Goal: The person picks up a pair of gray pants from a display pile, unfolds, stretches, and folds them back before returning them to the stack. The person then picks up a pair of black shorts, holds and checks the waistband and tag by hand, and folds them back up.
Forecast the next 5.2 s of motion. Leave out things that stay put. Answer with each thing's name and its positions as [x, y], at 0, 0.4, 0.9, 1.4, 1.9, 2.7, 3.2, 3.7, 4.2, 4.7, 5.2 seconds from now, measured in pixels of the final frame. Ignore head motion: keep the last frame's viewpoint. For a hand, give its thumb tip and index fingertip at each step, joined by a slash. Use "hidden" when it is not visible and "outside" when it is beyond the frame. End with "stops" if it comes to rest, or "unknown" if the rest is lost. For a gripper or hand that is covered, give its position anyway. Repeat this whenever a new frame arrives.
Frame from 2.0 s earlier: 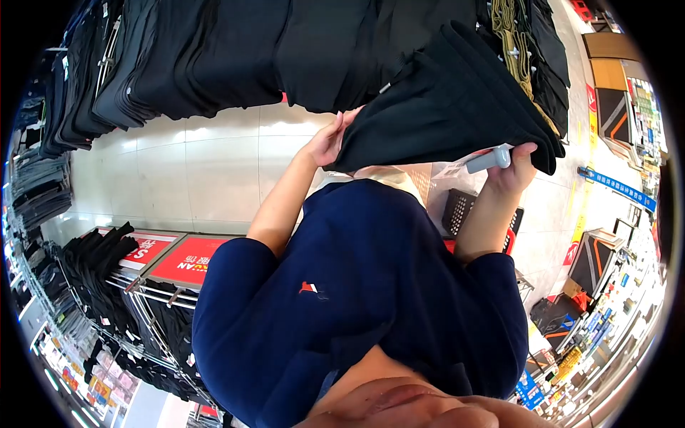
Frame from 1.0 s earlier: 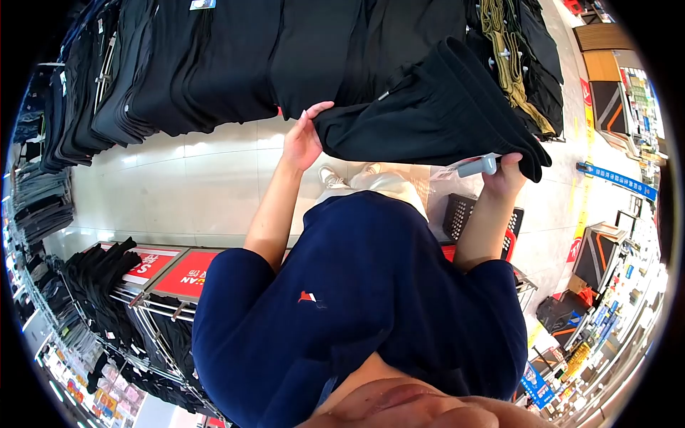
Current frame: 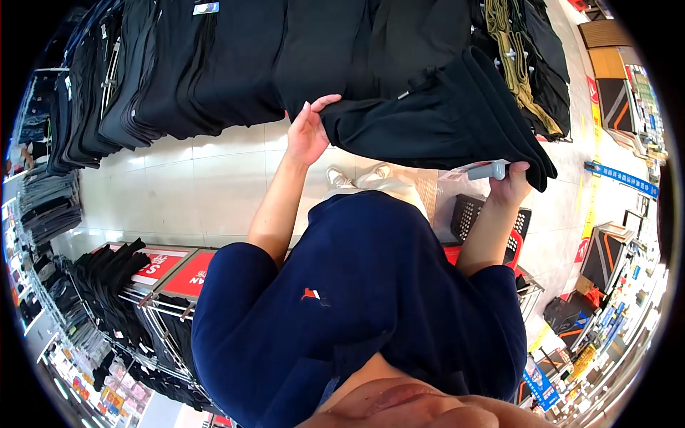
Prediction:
black pants with price tag: [444, 123] [442, 121] [442, 113] [453, 109] [457, 108] [475, 109] [453, 104] [477, 113] [485, 139] [493, 124] [497, 132]
left hand: [306, 100]/[338, 95] [301, 98]/[332, 92] [319, 105]/[325, 92] [319, 105]/[326, 90] [320, 110]/[321, 105] [365, 127]/[360, 127] [363, 127]/[363, 126] [330, 101]/[336, 98] [408, 191]/[411, 170] [366, 137]/[369, 138] [372, 169]/[371, 167]
right hand: [520, 169]/[509, 129] [519, 167]/[512, 127] [528, 151]/[529, 125] [534, 137]/[538, 119] [557, 121]/[555, 111] [577, 135]/[574, 121] unknown

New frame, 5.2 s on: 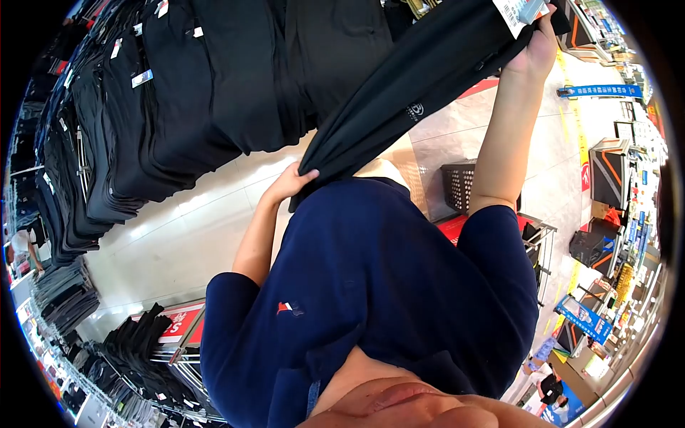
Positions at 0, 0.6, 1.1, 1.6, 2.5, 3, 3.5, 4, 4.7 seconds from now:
black pants with price tag: [407, 86] [400, 82] [365, 100] [339, 122] [375, 118] [378, 108] [402, 94] [445, 109] [440, 113]
left hand: [317, 172]/[318, 170] [324, 163]/[322, 146] [346, 161]/[345, 127] [330, 164]/[337, 131] [332, 114]/[359, 111] [328, 103]/[366, 102] [354, 96]/[379, 89] [424, 132]/[418, 106] [428, 138]/[416, 113]
right hand: [547, 5]/outside outside outside [420, 31]/[409, 21] [470, 69]/[462, 56] [469, 66]/[458, 51] [480, 56]/[470, 45] [498, 93]/[493, 76] [485, 96]/[478, 79]

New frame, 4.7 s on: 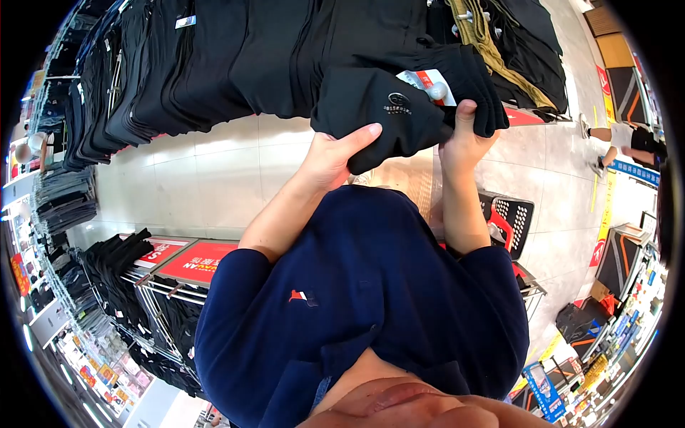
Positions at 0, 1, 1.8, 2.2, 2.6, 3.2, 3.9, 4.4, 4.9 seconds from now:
black pants with price tag: [401, 105] [392, 98] [393, 102] [389, 106] [394, 105] [396, 108] [451, 100] [473, 117] [452, 123]
left hand: [375, 127]/[377, 100] [373, 125]/[371, 99] [361, 138]/[365, 107] [353, 135]/[360, 106] [359, 138]/[367, 108] [351, 148]/[359, 116] [353, 178]/[356, 163] [338, 172]/[338, 167] [273, 132]/[273, 126]
right hand: [463, 96]/[466, 78] [451, 83]/[455, 66] [477, 79]/[475, 61] [487, 75]/[484, 60] [485, 71]/[481, 59] [511, 72]/[508, 57] [598, 78]/[588, 52] [645, 137]/[644, 113] [643, 192]/[646, 170]

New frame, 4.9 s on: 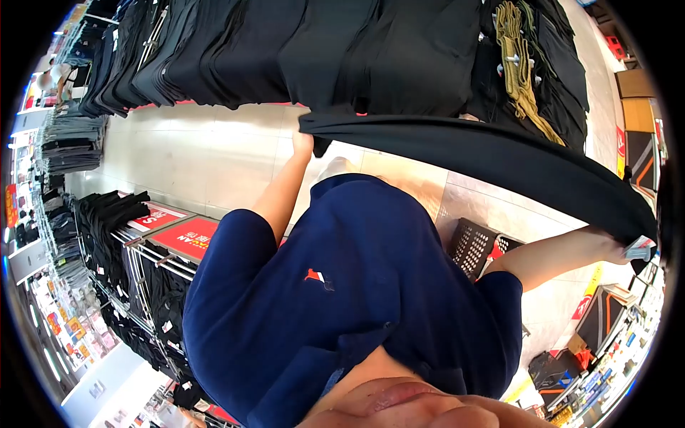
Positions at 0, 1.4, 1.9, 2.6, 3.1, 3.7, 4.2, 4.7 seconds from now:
black pants with price tag: [492, 155] [412, 120] [414, 131] [402, 147] [402, 154] [394, 147] [388, 134] [403, 142]
left hand: [309, 124]/[310, 118] [404, 137]/[418, 117] [409, 114]/[405, 88] [404, 131]/[411, 119] [401, 153]/[414, 136] [393, 134]/[393, 118] [340, 86]/[339, 73] [383, 119]/[392, 104]
right hand: [641, 245]/[646, 227] [432, 140]/[436, 116] [422, 156]/[428, 132] [413, 168]/[413, 147] [408, 170]/[421, 139] [400, 175]/[405, 146] [427, 173]/[434, 160] [414, 167]/[427, 154]

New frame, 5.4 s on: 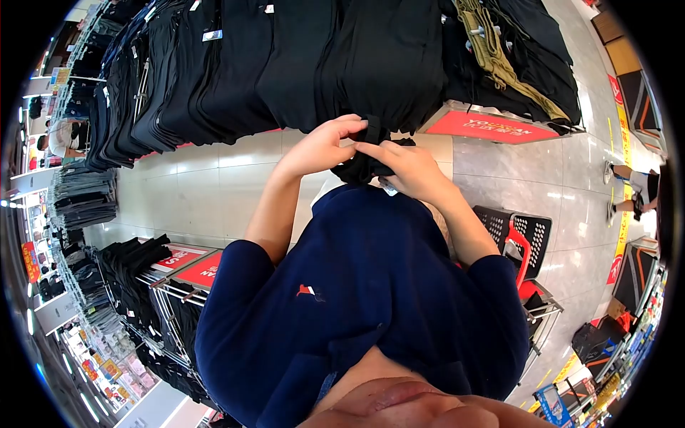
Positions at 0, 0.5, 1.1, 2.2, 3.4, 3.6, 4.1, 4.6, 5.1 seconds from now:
black pants with price tag: [366, 163] [361, 166] [360, 146] [376, 160] [414, 141] [423, 139] [412, 132] [352, 123] [349, 124]
left hand: [355, 143]/[370, 133] [360, 146]/[373, 131] [313, 125]/[336, 122] [359, 158]/[378, 128] [374, 149]/[383, 104] [369, 113]/[370, 103] [354, 117]/[352, 109] [309, 119]/[306, 111] [302, 120]/[300, 116]
right hand: [385, 176]/[365, 145] [373, 172]/[372, 151] [381, 171]/[386, 155] [383, 171]/[393, 129] [463, 139]/[479, 111] [470, 120]/[488, 91] [474, 120]/[495, 85] [422, 111]/[426, 49] [401, 93]/[408, 72]

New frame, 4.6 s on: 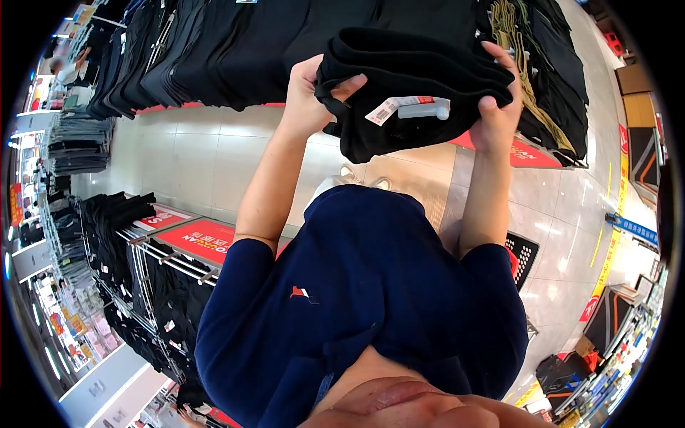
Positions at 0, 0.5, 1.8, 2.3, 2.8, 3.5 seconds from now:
black pants with price tag: [407, 91] [398, 94] [436, 65] [447, 26] [463, 4] [435, 10]
left hand: [364, 78]/[363, 69] [352, 79]/[349, 76] [370, 101]/[370, 98] [349, 79]/[352, 73] [364, 47]/[365, 44] [414, 5]/outside
right hand: [477, 95]/[484, 47] [453, 79]/[462, 63] [484, 37]/[494, 28] [514, 8]/[525, 9] outside outside

